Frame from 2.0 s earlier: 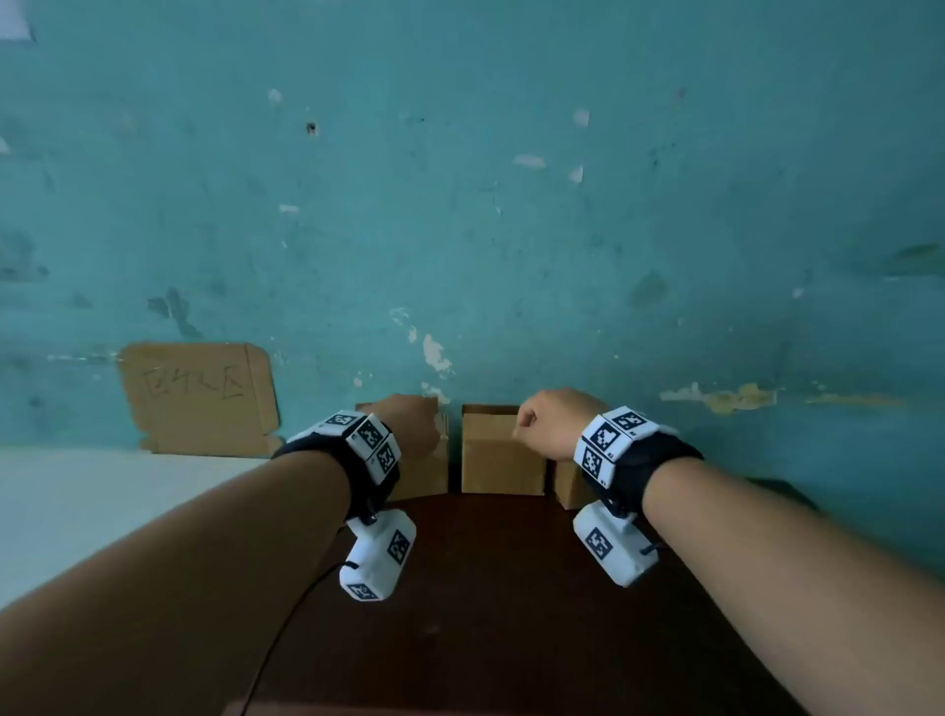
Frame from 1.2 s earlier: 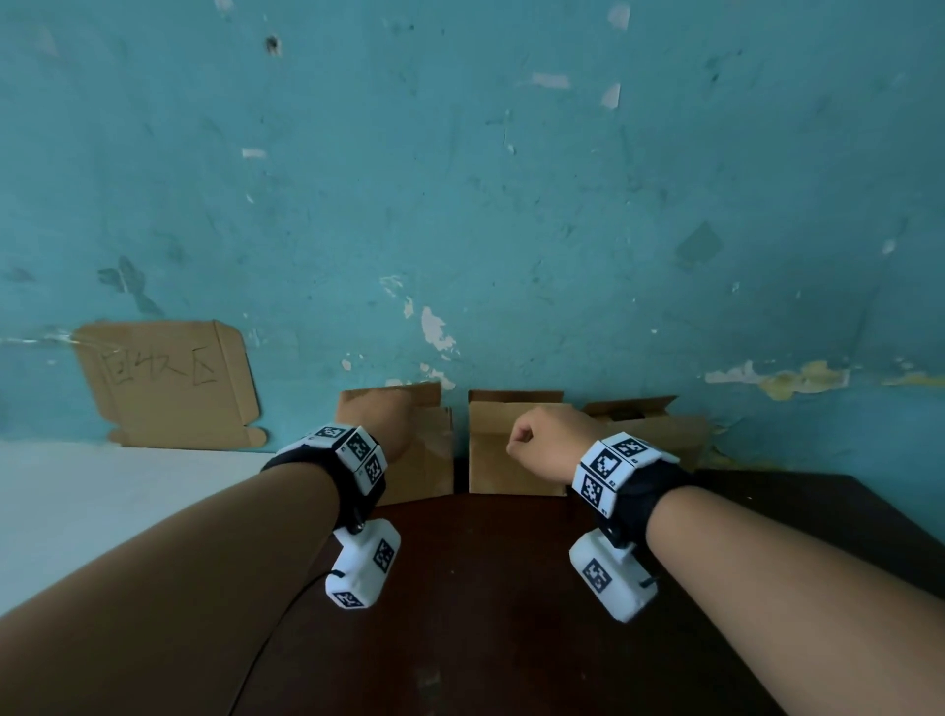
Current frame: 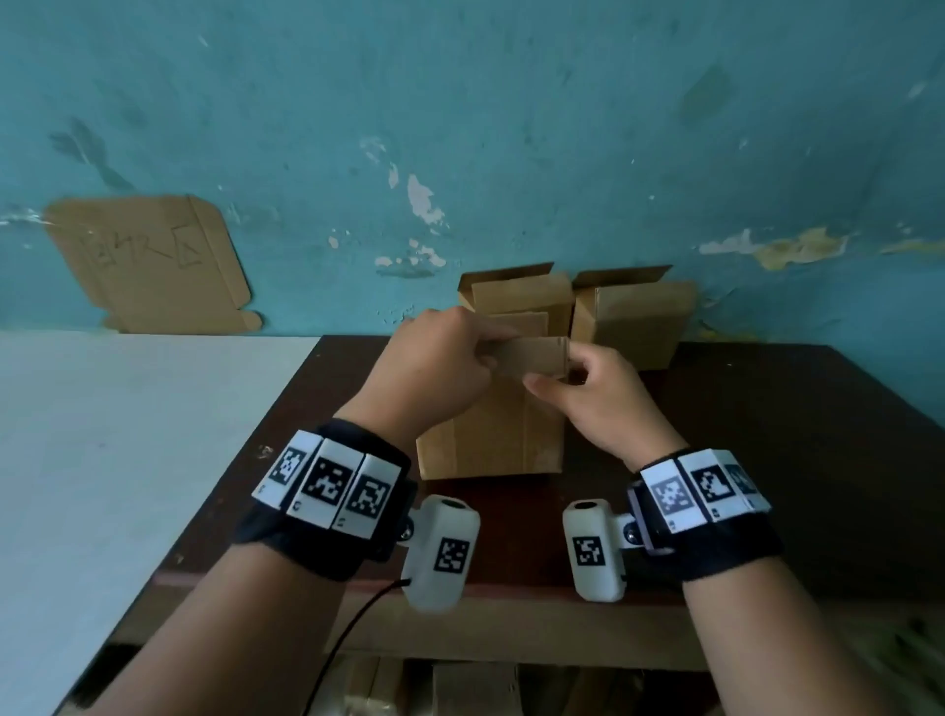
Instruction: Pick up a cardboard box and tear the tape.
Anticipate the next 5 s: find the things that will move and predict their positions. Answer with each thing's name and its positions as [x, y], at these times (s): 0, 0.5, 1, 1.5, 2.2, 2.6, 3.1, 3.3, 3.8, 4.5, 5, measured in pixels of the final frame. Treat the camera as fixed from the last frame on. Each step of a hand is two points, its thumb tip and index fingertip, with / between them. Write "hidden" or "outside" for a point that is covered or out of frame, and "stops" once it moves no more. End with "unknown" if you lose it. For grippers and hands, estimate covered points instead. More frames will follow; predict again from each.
small brown cardboard box: [496, 406] [524, 390] [501, 359] [493, 353] [507, 373] [509, 382] [519, 357] [518, 352] [510, 345] [513, 342] [517, 332]
left hand: [482, 358]/[525, 329] [474, 372]/[444, 313] [453, 390]/[432, 340] [427, 370]/[431, 377] [454, 405]/[435, 366] [454, 394]/[435, 370] [463, 334]/[451, 315] [458, 330]/[457, 321] [453, 336]/[445, 321] [448, 352]/[436, 328] [433, 345]/[432, 290]
right hand: [523, 372]/[519, 352] [575, 371]/[570, 350] [567, 369]/[586, 318] [527, 414]/[551, 352] [545, 401]/[557, 369] [555, 394]/[557, 377] [560, 363]/[564, 355] [559, 352]/[560, 344] [553, 355]/[560, 332] [565, 347]/[573, 328] [577, 341]/[579, 322]

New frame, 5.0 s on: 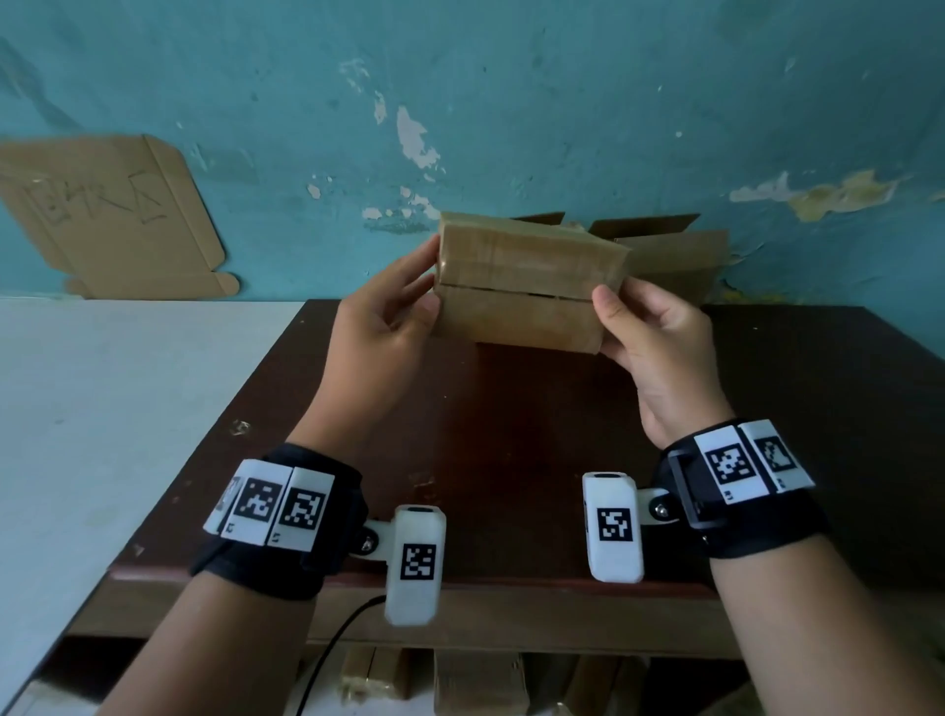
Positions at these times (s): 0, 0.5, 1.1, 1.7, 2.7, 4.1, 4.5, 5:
small brown cardboard box: [527, 285] [491, 291] [479, 304] [474, 294] [472, 288] [544, 243] [567, 239] [570, 234]
left hand: [428, 301]/[425, 234] [441, 302]/[396, 230] [481, 349]/[398, 233] [475, 341]/[393, 212] [450, 339]/[382, 226] [481, 304]/[446, 247] [480, 307]/[471, 273] [474, 295]/[455, 273]
right hand: [598, 295]/[600, 273] [579, 298]/[580, 281] [559, 314]/[561, 291] [559, 302]/[564, 266] [544, 315]/[550, 262] [610, 310]/[627, 258] [627, 312]/[622, 265] [629, 310]/[623, 262]

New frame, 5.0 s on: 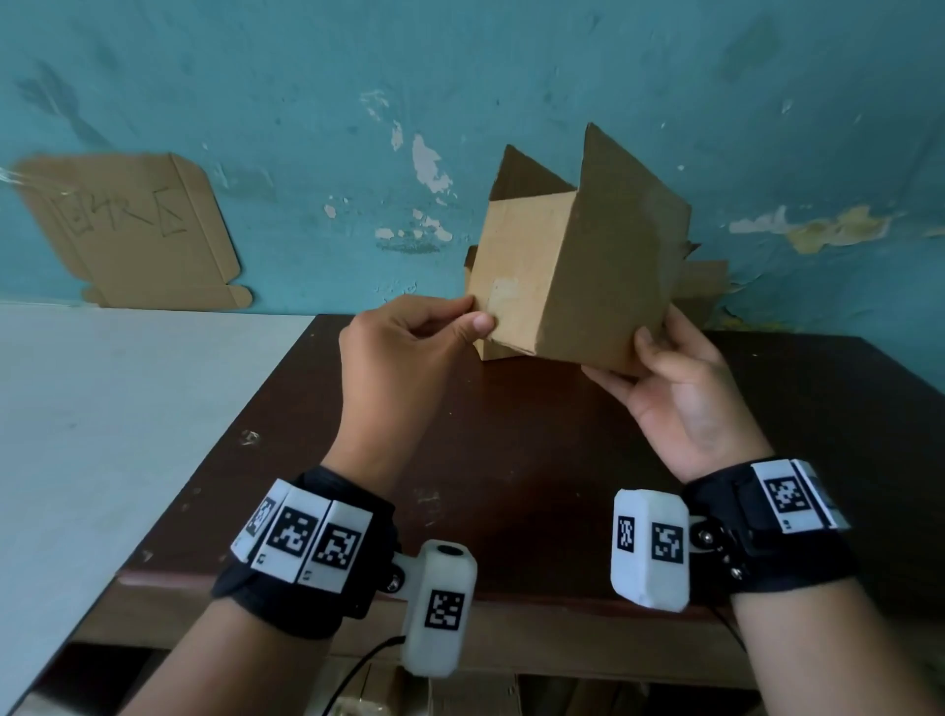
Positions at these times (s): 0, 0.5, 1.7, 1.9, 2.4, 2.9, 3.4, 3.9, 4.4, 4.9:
small brown cardboard box: [577, 261] [558, 289] [556, 321] [554, 327] [569, 311] [572, 300] [568, 301] [587, 286] [596, 292] [588, 297]
left hand: [485, 316]/[467, 296] [455, 348]/[457, 294] [460, 345]/[475, 313] [468, 342]/[484, 315] [511, 366]/[500, 349] [506, 364]/[492, 319] [499, 358]/[491, 354] [525, 369]/[487, 375] [527, 376]/[549, 322] [528, 382]/[537, 361]
right hand: [632, 335]/[627, 289] [608, 356]/[612, 306] [615, 355]/[608, 335] [624, 347]/[609, 340] [650, 334]/[614, 335] [658, 334]/[630, 323] [654, 334]/[626, 322] [673, 334]/[643, 315] [683, 334]/[656, 312] [678, 338]/[653, 316]

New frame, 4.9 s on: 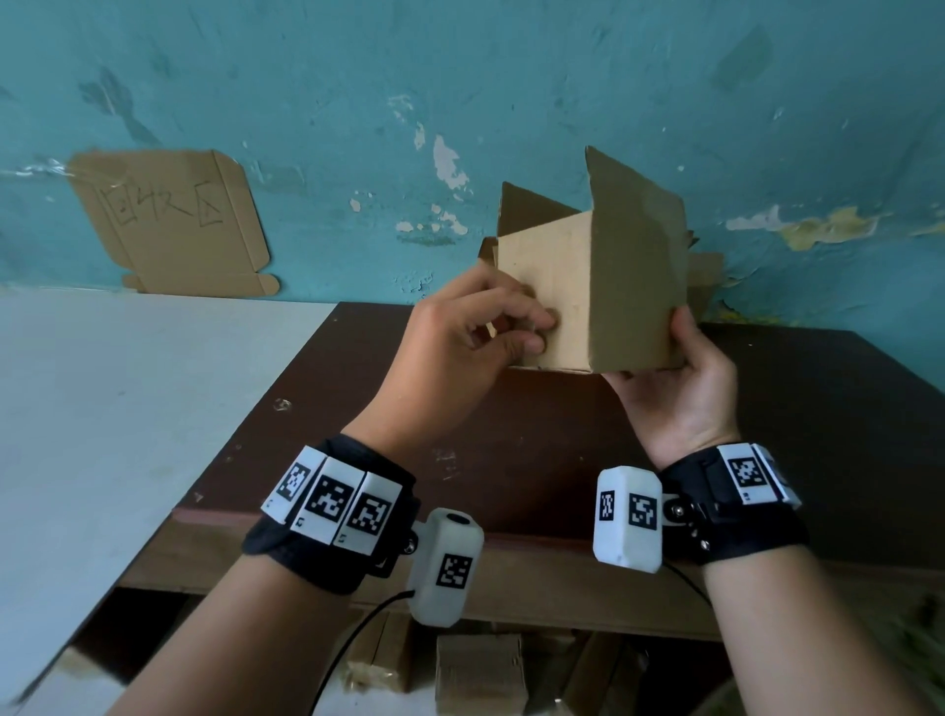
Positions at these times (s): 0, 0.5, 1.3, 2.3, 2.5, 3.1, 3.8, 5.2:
small brown cardboard box: [592, 273] [587, 267] [581, 269] [548, 326] [548, 329] [515, 323] [499, 328] [509, 331]
left hand: [539, 343]/[547, 322] [527, 331]/[527, 301] [518, 321]/[521, 278] [471, 302]/[490, 276] [472, 306]/[486, 281] [468, 343]/[439, 271] [448, 354]/[424, 284] [463, 356]/[440, 279]
right hand: [672, 311]/[651, 296] [669, 307]/[649, 296] [665, 306]/[641, 296] [607, 318]/[596, 336] [599, 319]/[593, 336] [599, 329]/[604, 291] [561, 350]/[574, 298] [584, 333]/[590, 325]

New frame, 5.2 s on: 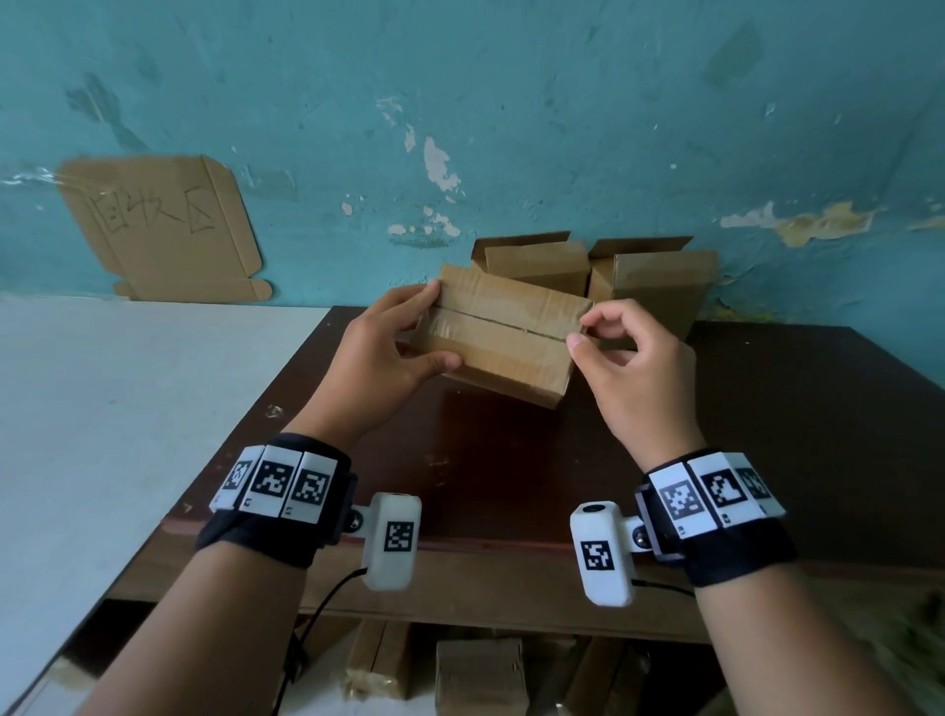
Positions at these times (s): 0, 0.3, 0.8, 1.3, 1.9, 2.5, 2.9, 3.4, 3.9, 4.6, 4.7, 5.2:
small brown cardboard box: [501, 334] [506, 342] [487, 320] [491, 332] [492, 338] [494, 344] [493, 350] [494, 350] [495, 353] [488, 347] [488, 342] [489, 353]
left hand: [455, 360]/[431, 282] [463, 367]/[441, 284] [430, 349]/[404, 264] [481, 409]/[441, 288] [458, 413]/[438, 300] [462, 414]/[447, 297] [464, 411]/[453, 292] [461, 409]/[461, 289] [472, 417]/[474, 298] [459, 407]/[454, 283] [458, 400]/[449, 279] [470, 396]/[463, 298]
right hand: [576, 335]/[582, 327] [584, 348]/[581, 351] [549, 344]/[583, 280] [508, 353]/[516, 302] [528, 355]/[524, 304] [529, 358]/[527, 317] [539, 340]/[542, 330] [551, 343]/[554, 339] [546, 336]/[539, 327] [531, 374]/[532, 352] [526, 373]/[531, 343] [541, 352]/[539, 335]

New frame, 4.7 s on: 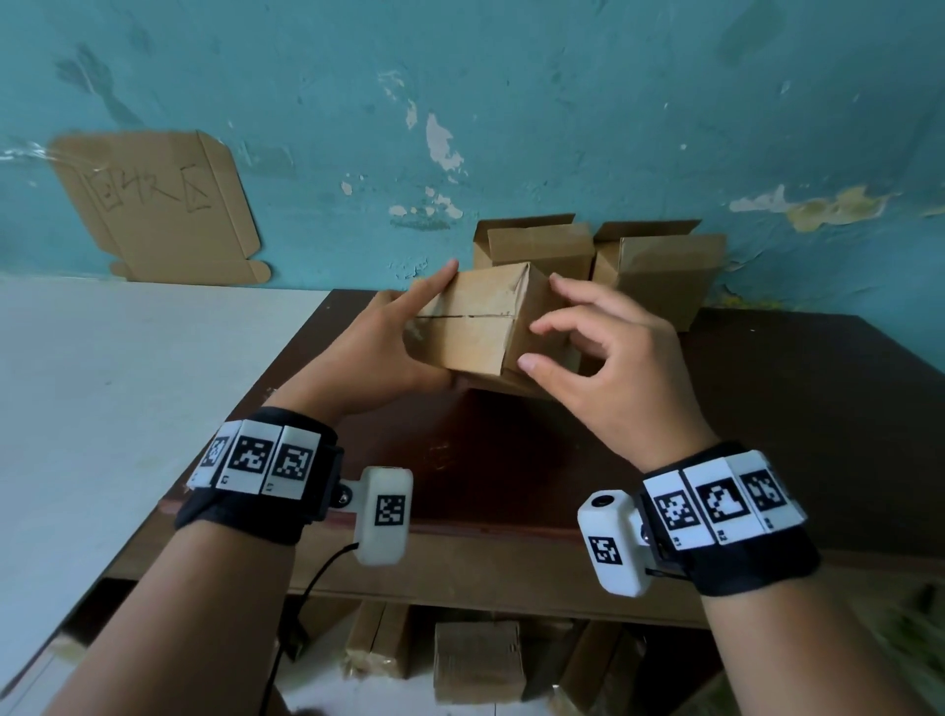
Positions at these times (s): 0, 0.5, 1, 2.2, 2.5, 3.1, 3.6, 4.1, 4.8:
small brown cardboard box: [490, 325] [492, 336] [495, 336] [501, 338] [504, 335] [499, 337] [486, 339] [482, 341] [466, 337]
left hand: [459, 383]/[451, 260] [472, 379]/[465, 280] [469, 371]/[468, 283] [483, 372]/[475, 284] [482, 368]/[477, 282] [479, 368]/[471, 284] [459, 353]/[457, 281] [462, 342]/[458, 275] [425, 291]/[429, 280]
right hand: [529, 356]/[534, 326] [544, 335]/[543, 317] [549, 337]/[549, 314] [558, 324]/[553, 318] [563, 322]/[560, 322] [564, 319]/[557, 314] [555, 329]/[553, 315] [559, 326]/[558, 308] [557, 334]/[563, 293]

